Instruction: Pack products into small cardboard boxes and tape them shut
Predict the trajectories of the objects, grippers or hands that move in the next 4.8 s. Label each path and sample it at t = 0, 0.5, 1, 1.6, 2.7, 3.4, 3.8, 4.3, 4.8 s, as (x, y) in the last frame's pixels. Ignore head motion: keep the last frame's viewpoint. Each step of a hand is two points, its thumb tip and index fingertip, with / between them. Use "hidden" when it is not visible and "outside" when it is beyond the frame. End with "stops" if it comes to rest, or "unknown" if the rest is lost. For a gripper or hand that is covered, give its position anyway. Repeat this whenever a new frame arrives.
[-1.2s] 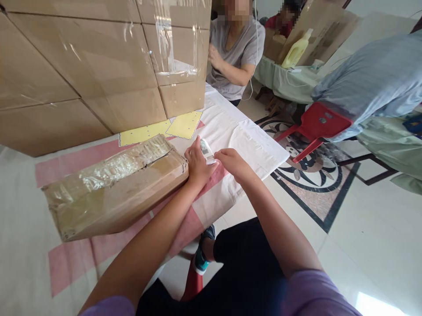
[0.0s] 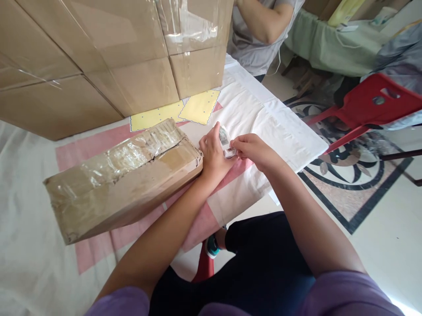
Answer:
left hand: (237, 151)/(220, 123) (241, 152)/(223, 125) (241, 147)/(224, 124) (234, 146)/(226, 124) (237, 149)/(228, 125) (237, 151)/(231, 127) unknown
right hand: (228, 144)/(240, 151) (230, 150)/(237, 157) (230, 156)/(241, 165) (228, 161)/(242, 171) (230, 162)/(237, 170) stops

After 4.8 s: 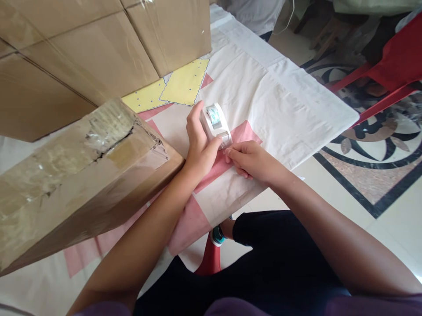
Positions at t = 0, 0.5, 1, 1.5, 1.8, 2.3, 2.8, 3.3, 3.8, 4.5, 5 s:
white tape dispenser: (217, 125) (218, 124) (216, 123) (216, 122) (215, 122) (216, 124) (218, 123) (218, 132) hidden hidden (206, 117)
piece of clear tape: hidden hidden hidden hidden hidden hidden hidden (213, 160) hidden hidden outside
left hand: (218, 132)/(203, 102) (224, 134)/(212, 103) (229, 136)/(212, 102) (230, 136)/(211, 100) (224, 131)/(206, 98) (221, 126)/(203, 98) (217, 129)/(202, 99) (210, 116)/(203, 96) unknown
right hand: (223, 152)/(230, 163) (222, 152)/(231, 163) (224, 152)/(231, 162) (223, 151)/(230, 162) (223, 153)/(229, 161) (221, 154)/(228, 161) (216, 162)/(227, 166) (211, 172)/(228, 178) unknown

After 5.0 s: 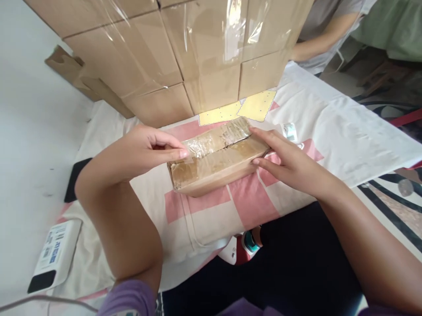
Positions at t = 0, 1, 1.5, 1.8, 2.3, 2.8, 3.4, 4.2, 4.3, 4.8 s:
piece of clear tape: (189, 152) (186, 155) (188, 155) (189, 155) (190, 155) (192, 155) (194, 155) stops
left hand: (188, 155)/(186, 158) (184, 157)/(177, 164) unknown

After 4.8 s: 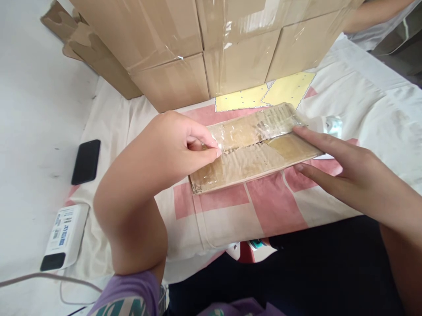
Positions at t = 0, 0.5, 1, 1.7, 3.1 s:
small taped cardboard box: (252, 147) (252, 146) (256, 142) (255, 142) outside
right hand: (299, 166)/(295, 127) (299, 165)/(296, 126) (300, 164)/(300, 125) (300, 165)/(298, 128) outside

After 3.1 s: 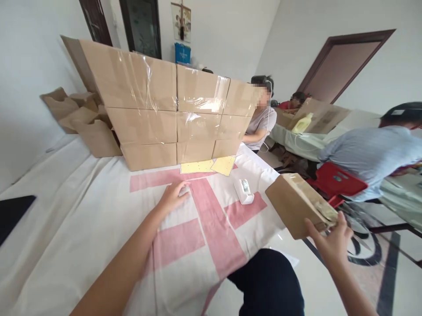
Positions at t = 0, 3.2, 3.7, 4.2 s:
right hand: (307, 217)/(348, 212) outside/(191, 309) outside (123, 192)/(121, 191)

